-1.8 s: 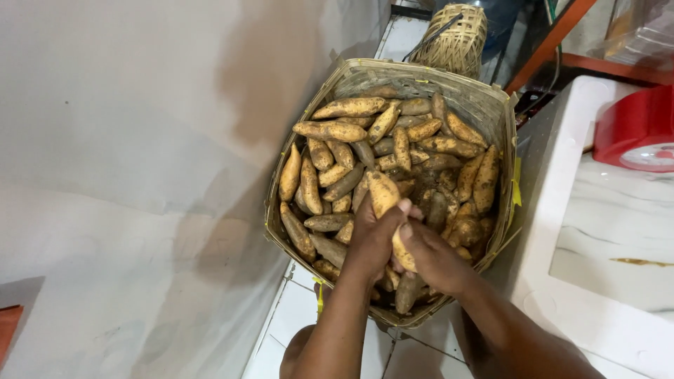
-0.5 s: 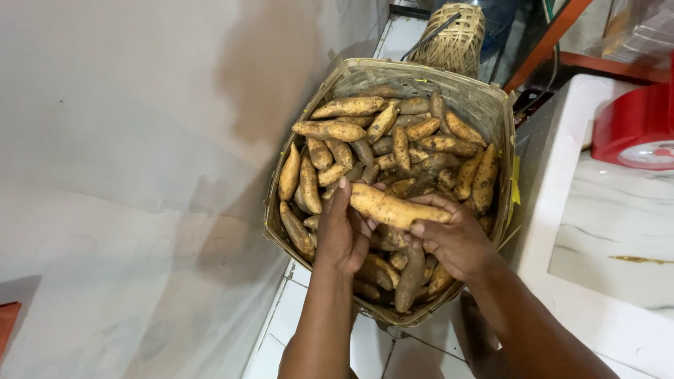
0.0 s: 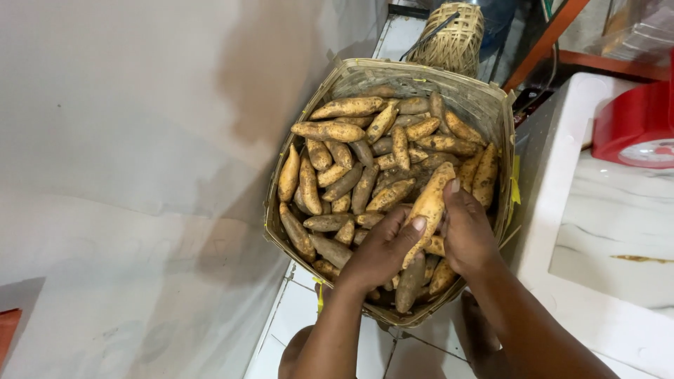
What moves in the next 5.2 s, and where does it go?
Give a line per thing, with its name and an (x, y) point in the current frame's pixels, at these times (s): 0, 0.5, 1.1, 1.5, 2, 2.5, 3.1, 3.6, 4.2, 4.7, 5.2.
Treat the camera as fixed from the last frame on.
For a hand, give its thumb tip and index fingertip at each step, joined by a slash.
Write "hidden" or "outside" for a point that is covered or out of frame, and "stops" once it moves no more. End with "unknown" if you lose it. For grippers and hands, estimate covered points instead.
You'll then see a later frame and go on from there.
yellow-brown sweet potato: (429, 210) (451, 214) (447, 215) (428, 209) (428, 207) (431, 208) (426, 211) (431, 214) (425, 210) (428, 209) (428, 218)
left hand: (419, 218)/(427, 218) (440, 237)/(435, 232) (447, 244)/(437, 235) (431, 254)/(418, 219) (431, 244)/(420, 219) (431, 250)/(416, 223) (432, 257)/(411, 237) (437, 251)/(415, 221) (430, 242)/(428, 227) (428, 248)/(429, 238) (428, 253)/(431, 239)
right hand: (449, 180)/(425, 193) (471, 174)/(440, 206) (469, 173)/(429, 204) (410, 218)/(416, 202) (408, 222)/(414, 192) (409, 203)/(417, 192) (403, 215)/(418, 199) (456, 177)/(414, 198) (409, 208)/(410, 184) (412, 206)/(411, 190) (417, 196)/(412, 191)

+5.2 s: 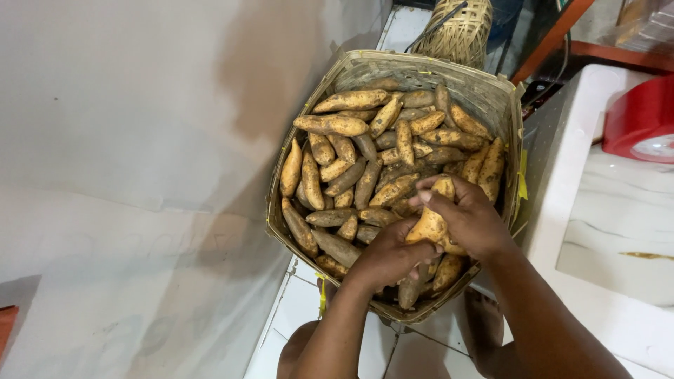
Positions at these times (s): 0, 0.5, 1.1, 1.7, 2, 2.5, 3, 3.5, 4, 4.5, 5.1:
yellow-brown sweet potato: (433, 215) (437, 220) (450, 216) (438, 223) (428, 218) (418, 220) (417, 222) (421, 207) (427, 200) (410, 195) (414, 198)
left hand: (433, 250)/(436, 236) (438, 253)/(445, 237) (436, 218)/(445, 209) (411, 205)/(446, 230) (413, 207)/(435, 216) (399, 199)/(437, 229) (399, 203)/(440, 231) (394, 198)/(421, 213) (412, 210)/(423, 222) (419, 215)/(400, 204) (427, 219)/(403, 205)
right hand: (422, 192)/(416, 187) (451, 175)/(425, 184) (464, 168)/(433, 194) (461, 172)/(424, 208) (417, 204)/(410, 192) (432, 184)/(419, 202) (449, 179)/(423, 205) (414, 202)/(413, 211) (423, 197)/(411, 178) (422, 211)/(409, 179) (429, 190)/(409, 179)

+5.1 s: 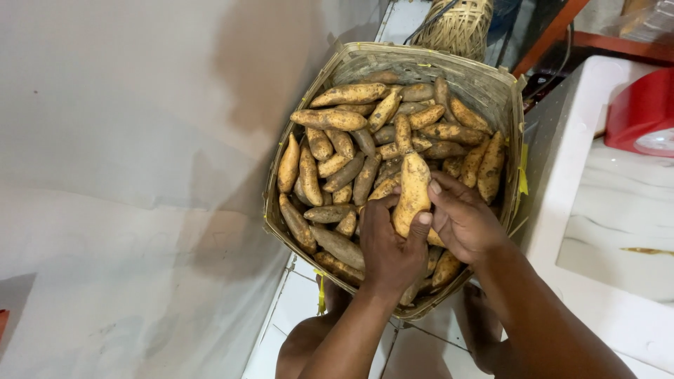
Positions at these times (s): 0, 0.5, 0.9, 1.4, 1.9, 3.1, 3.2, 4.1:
left hand: (427, 214)/(402, 201) (419, 211)/(402, 202) (413, 210)/(399, 201) (415, 210)/(400, 202) (416, 210)/(402, 203) (408, 209)/(416, 210) (404, 205)/(414, 206) (404, 201)/(420, 198)
right hand: (429, 185)/(408, 174) (431, 180)/(410, 173) (428, 203)/(408, 174) (432, 196)/(412, 173) (431, 192)/(411, 172) (438, 174)/(420, 175) (423, 202)/(416, 176) (413, 193)/(414, 171)

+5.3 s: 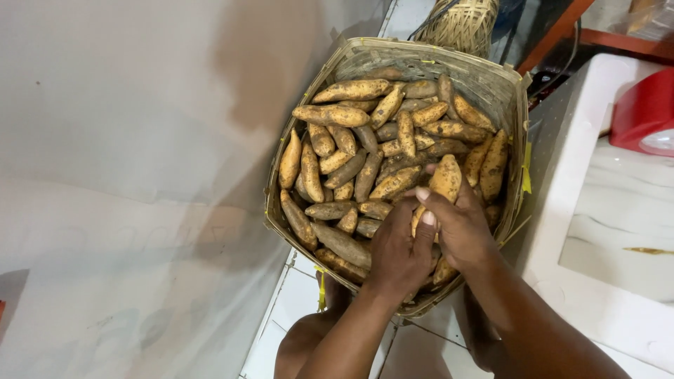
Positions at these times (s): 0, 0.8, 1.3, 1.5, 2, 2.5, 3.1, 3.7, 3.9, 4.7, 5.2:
yellow-brown sweet potato: (439, 194) (446, 197) (447, 197) (449, 205) (443, 202) (445, 201) (447, 202) (456, 203) (455, 213) stops
left hand: (430, 211)/(429, 202) (426, 206)/(441, 207) (442, 223)/(424, 208) (451, 238)/(434, 212) (438, 242)/(422, 216) (453, 250)/(432, 214) (454, 254)/(440, 223) (443, 252)/(434, 213) (463, 263)/(451, 231) (453, 255)/(441, 230) (450, 253)/(437, 231)
right hand: (417, 191)/(424, 172) (434, 181)/(426, 187) (424, 183)/(437, 176) (426, 186)/(433, 195) (415, 192)/(429, 183) (417, 197)/(434, 180) (425, 184)/(437, 177) (473, 157)/(438, 174) (455, 163)/(445, 172) (460, 165)/(424, 171) (441, 178)/(434, 194)

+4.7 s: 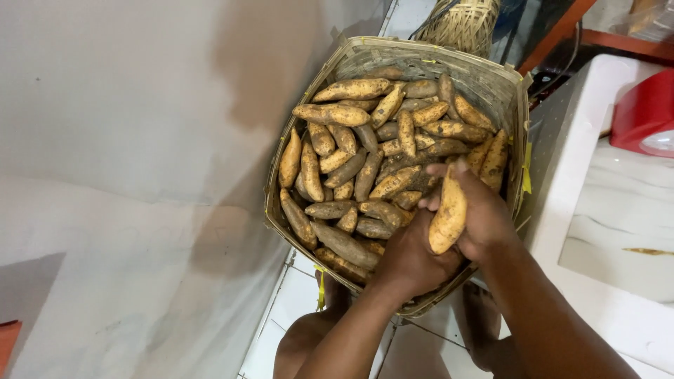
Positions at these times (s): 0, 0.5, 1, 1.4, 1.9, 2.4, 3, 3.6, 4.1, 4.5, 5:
yellow-brown sweet potato: (450, 211) (454, 211) (443, 203) (462, 205) (456, 198) (442, 198) (447, 198) (442, 203) (438, 198) (449, 208) (451, 209)
left hand: (455, 255)/(442, 229) (451, 253)/(438, 230) (448, 242)/(431, 215) (458, 252)/(441, 227) (449, 240)/(431, 204) (452, 253)/(433, 219) (447, 252)/(441, 222) (452, 252)/(447, 218) (448, 243)/(431, 215) (471, 253)/(460, 212) (455, 248)/(443, 224)
right hand: (462, 165)/(425, 170) (443, 177)/(435, 193) (412, 203)/(431, 182) (485, 171)/(450, 186) (445, 170)/(460, 156) (409, 206)/(456, 141) (426, 197)/(439, 158) (422, 186)/(428, 170) (415, 187)/(425, 177) (477, 159)/(430, 194) (466, 159)/(437, 183)

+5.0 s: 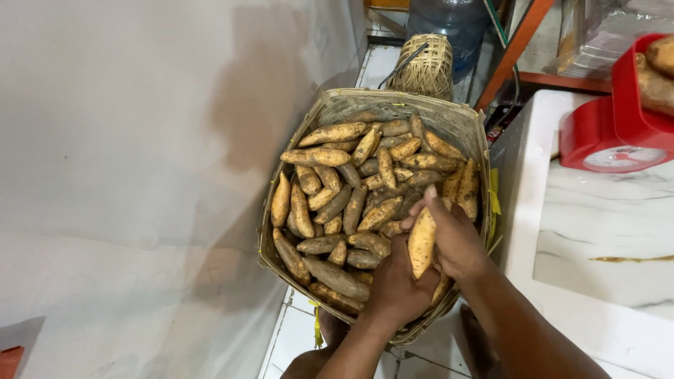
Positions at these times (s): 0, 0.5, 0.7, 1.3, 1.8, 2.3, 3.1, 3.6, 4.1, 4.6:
yellow-brown sweet potato: (424, 236) (417, 225) (420, 225) (411, 227) (428, 238) (427, 231) (412, 222) (431, 231) (396, 228) (374, 232)
left hand: (431, 272)/(419, 251) (426, 265)/(420, 228) (426, 265)/(418, 241) (410, 262)/(408, 216) (435, 272)/(422, 251) (431, 272)/(423, 247) (420, 252)/(406, 215) (440, 258)/(430, 242) (366, 221)/(369, 222) (396, 238)/(368, 210)
right hand: (431, 190)/(411, 214) (397, 226)/(400, 213) (407, 208)/(396, 220) (384, 239)/(396, 241) (424, 196)/(432, 196) (444, 185)/(410, 190) (392, 222)/(410, 175) (428, 195)/(417, 204) (420, 196)/(412, 203) (384, 276)/(376, 258)

